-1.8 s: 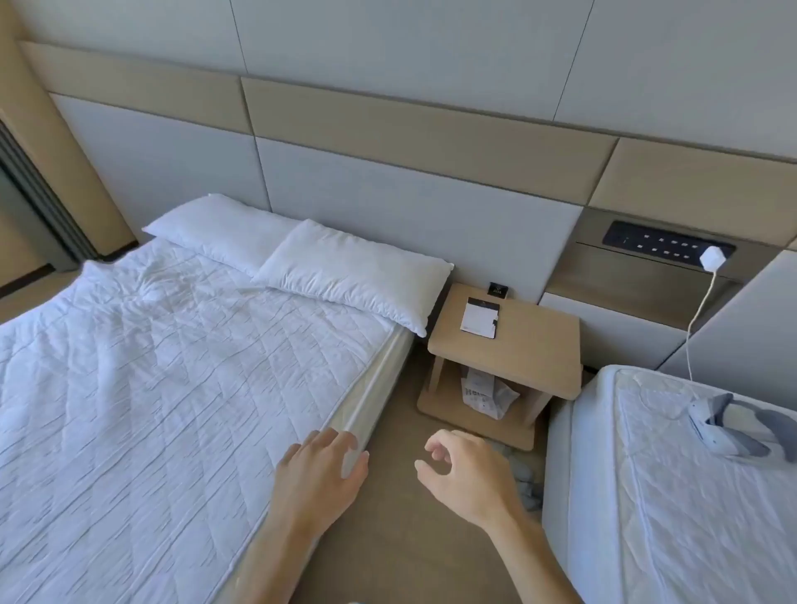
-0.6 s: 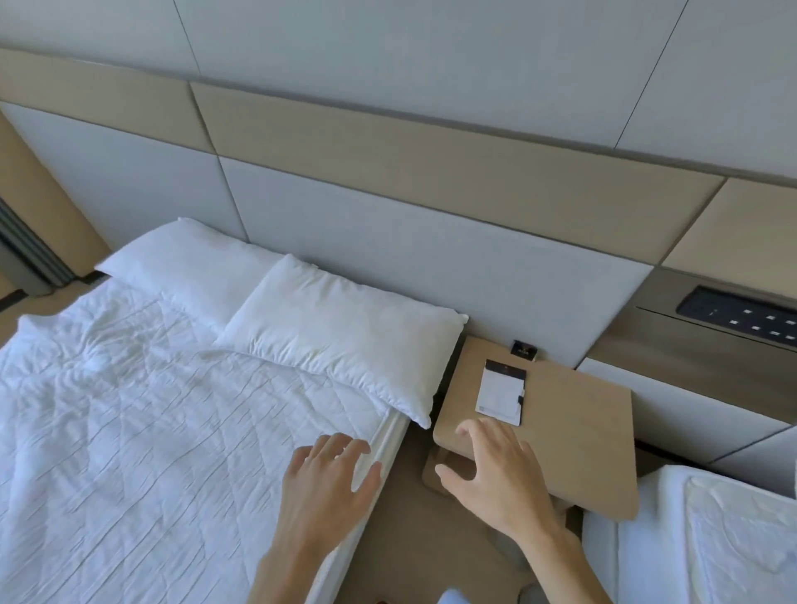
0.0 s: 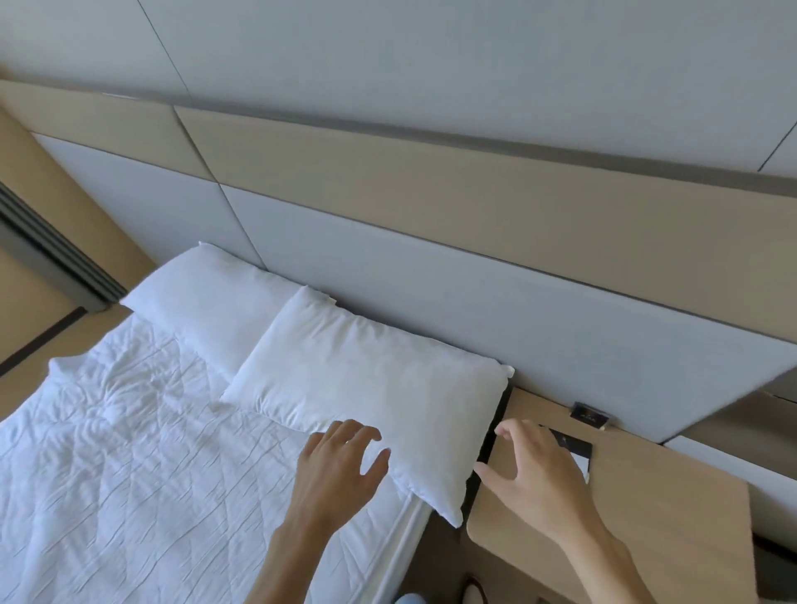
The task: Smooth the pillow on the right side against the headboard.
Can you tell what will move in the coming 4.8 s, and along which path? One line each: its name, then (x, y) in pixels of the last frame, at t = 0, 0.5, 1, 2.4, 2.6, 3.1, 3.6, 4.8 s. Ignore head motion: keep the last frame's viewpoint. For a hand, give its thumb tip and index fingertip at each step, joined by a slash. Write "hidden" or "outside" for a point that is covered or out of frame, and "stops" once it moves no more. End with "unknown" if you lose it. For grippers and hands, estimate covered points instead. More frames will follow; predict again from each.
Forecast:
white pillow with tag: (374, 389) (374, 389) (359, 382) (381, 374) (404, 363) (457, 337) (502, 366) (501, 363)
left hand: (384, 451)/(378, 441) (377, 345)/(374, 339) (394, 348)/(395, 334) (359, 312)/(348, 308) (368, 301)/(360, 297) (412, 282)/(404, 277) (466, 305)/(460, 301) (405, 290)/(410, 276)
right hand: (476, 463)/(495, 434) (434, 361)/(448, 351) (413, 352)/(423, 339) (439, 343)/(454, 344) (457, 334)/(474, 337) (511, 319)/(517, 326) (583, 356)/(583, 358) (513, 335)/(519, 327)

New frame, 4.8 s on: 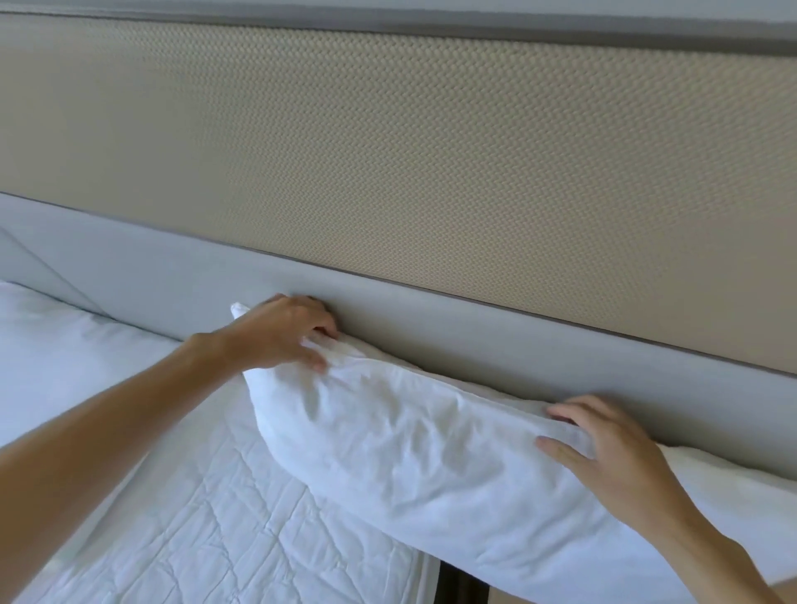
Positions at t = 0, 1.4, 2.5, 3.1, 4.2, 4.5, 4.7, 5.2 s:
white pillow with tag: (517, 492) (448, 462) (347, 448) (341, 429) (351, 418) (351, 422) (350, 426) (376, 426)
left hand: (326, 365)/(332, 335) (262, 312)/(254, 306) (243, 350)/(250, 325) (296, 407)/(286, 402) (275, 440)/(274, 435) (256, 443)/(265, 442) (257, 449)/(262, 449) (254, 452)/(259, 450)
right hand: (536, 443)/(542, 423) (446, 386)/(453, 391) (231, 332)/(251, 327) (248, 321)/(258, 325) (223, 308)/(243, 308) (223, 307)/(231, 303) (222, 307)/(225, 309) (231, 308)/(251, 306)

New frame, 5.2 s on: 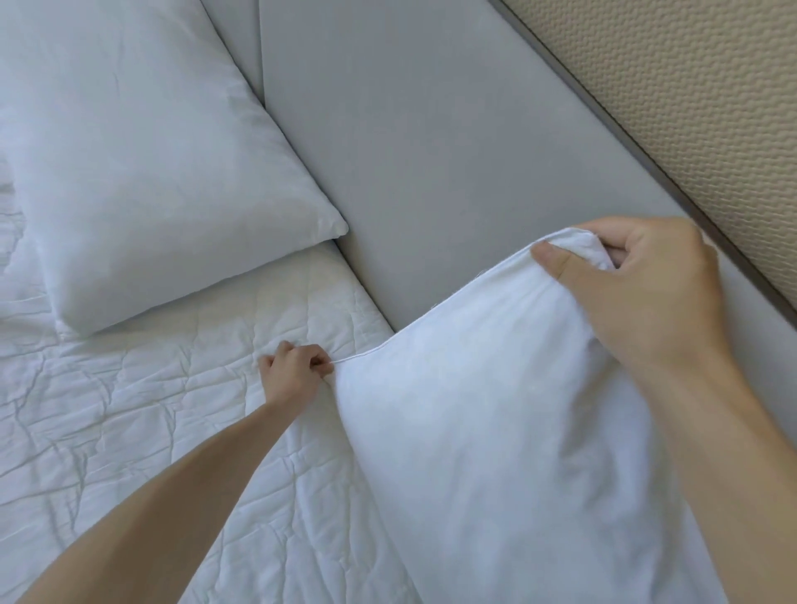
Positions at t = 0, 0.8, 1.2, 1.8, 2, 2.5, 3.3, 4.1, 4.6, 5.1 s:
white pillow with tag: (548, 511) outside outside outside outside outside outside outside outside outside
left hand: (321, 365)/(327, 368) (600, 275)/(601, 267) (586, 237)/(600, 243) (683, 475)/(688, 465) (690, 456)/(699, 459) outside outside outside outside outside
right hand: (538, 242)/(551, 255) (615, 469)/(641, 468) (705, 467)/(698, 476) outside outside outside outside outside outside outside

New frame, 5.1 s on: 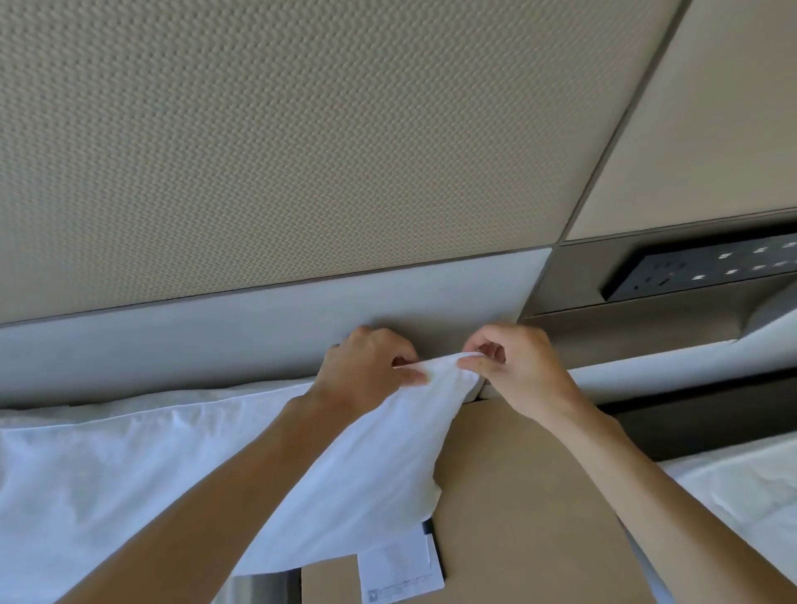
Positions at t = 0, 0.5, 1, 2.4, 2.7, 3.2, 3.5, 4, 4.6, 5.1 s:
white pillow with tag: (187, 486) (250, 472) (247, 466) (233, 473) (230, 479) (203, 483) (177, 489) (192, 486) (183, 482) (136, 488)
left hand: (423, 372)/(413, 364) (457, 362)/(434, 373) (448, 349)/(431, 355) (425, 329)/(432, 327) (448, 329)/(436, 332) (306, 401)/(309, 367) (155, 461)/(168, 404) (105, 412)/(94, 410) (32, 410)/(31, 405) (51, 493)/(66, 502)
right hand: (458, 359)/(464, 361) (450, 391)/(448, 367) (403, 474)/(409, 455) (455, 502)/(460, 504) (452, 500)/(472, 514) (459, 442)/(470, 444) (392, 378)/(395, 379) (333, 373)/(337, 381) (381, 360)/(387, 366) (214, 467)/(208, 473)

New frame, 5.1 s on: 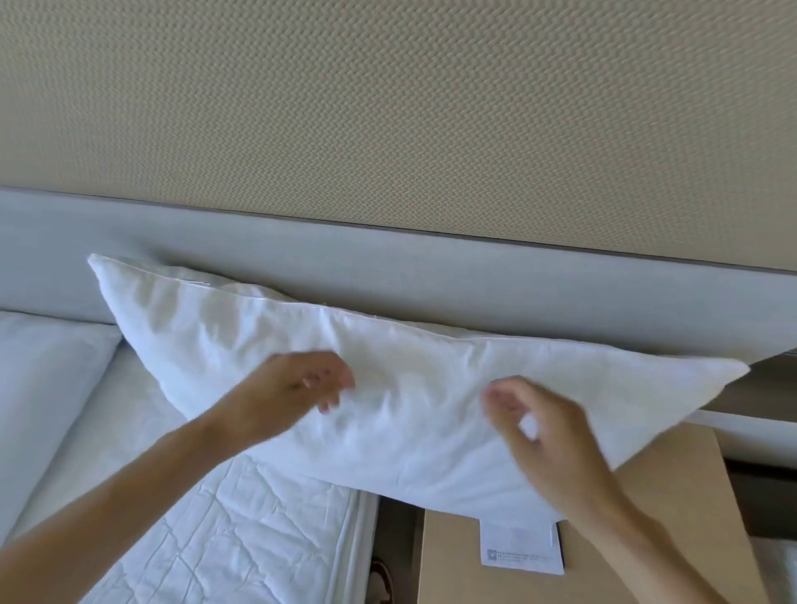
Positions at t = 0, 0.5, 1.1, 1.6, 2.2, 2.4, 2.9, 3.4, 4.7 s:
white pillow with tag: (411, 399) (398, 387) (399, 387) (397, 397) (392, 402) (396, 394) (404, 396) (405, 386) (398, 398)
left hand: (332, 378)/(352, 390) (381, 441)/(389, 439) (331, 433)/(350, 426) (300, 456)/(316, 446) (286, 464)/(304, 455) (285, 451)/(305, 440) (350, 513)/(359, 495) (368, 453)/(385, 433) (230, 298)/(227, 291)
right hand: (484, 404)/(481, 408) (393, 463)/(406, 457) (448, 472)/(451, 460) (466, 496)/(458, 467) (479, 516)/(478, 495) (502, 487)/(499, 466) (440, 513)/(448, 493) (442, 492)/(436, 448) (603, 369)/(613, 370)

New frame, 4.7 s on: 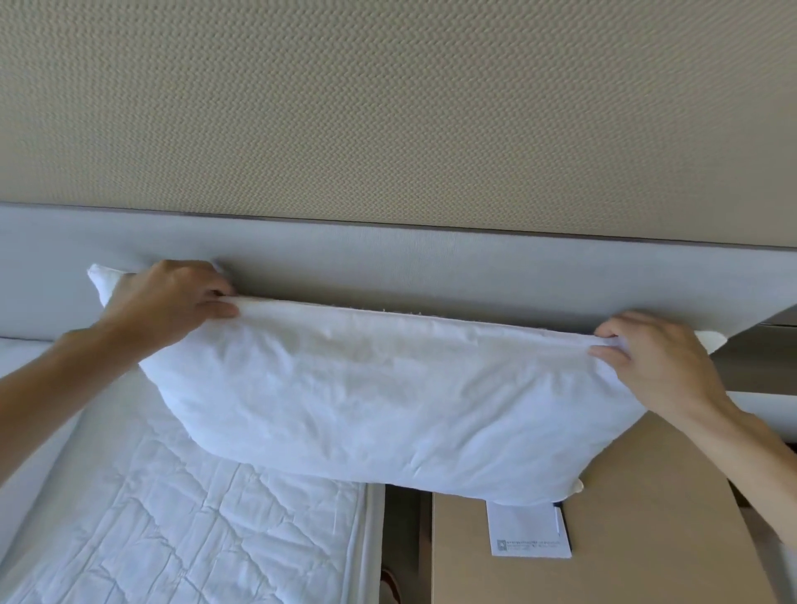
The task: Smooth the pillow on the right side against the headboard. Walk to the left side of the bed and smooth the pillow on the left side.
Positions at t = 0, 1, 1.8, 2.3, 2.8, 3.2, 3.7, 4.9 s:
white pillow with tag: (405, 392) (412, 397) (434, 415) (434, 415) (434, 415) (434, 415) (434, 415) hidden
left hand: (233, 304)/(229, 298) (409, 309)/(408, 314) (587, 447)/(522, 315) outside unknown
right hand: (597, 351)/(606, 350) (475, 319)/(487, 323) (761, 438)/(754, 290) outside unknown

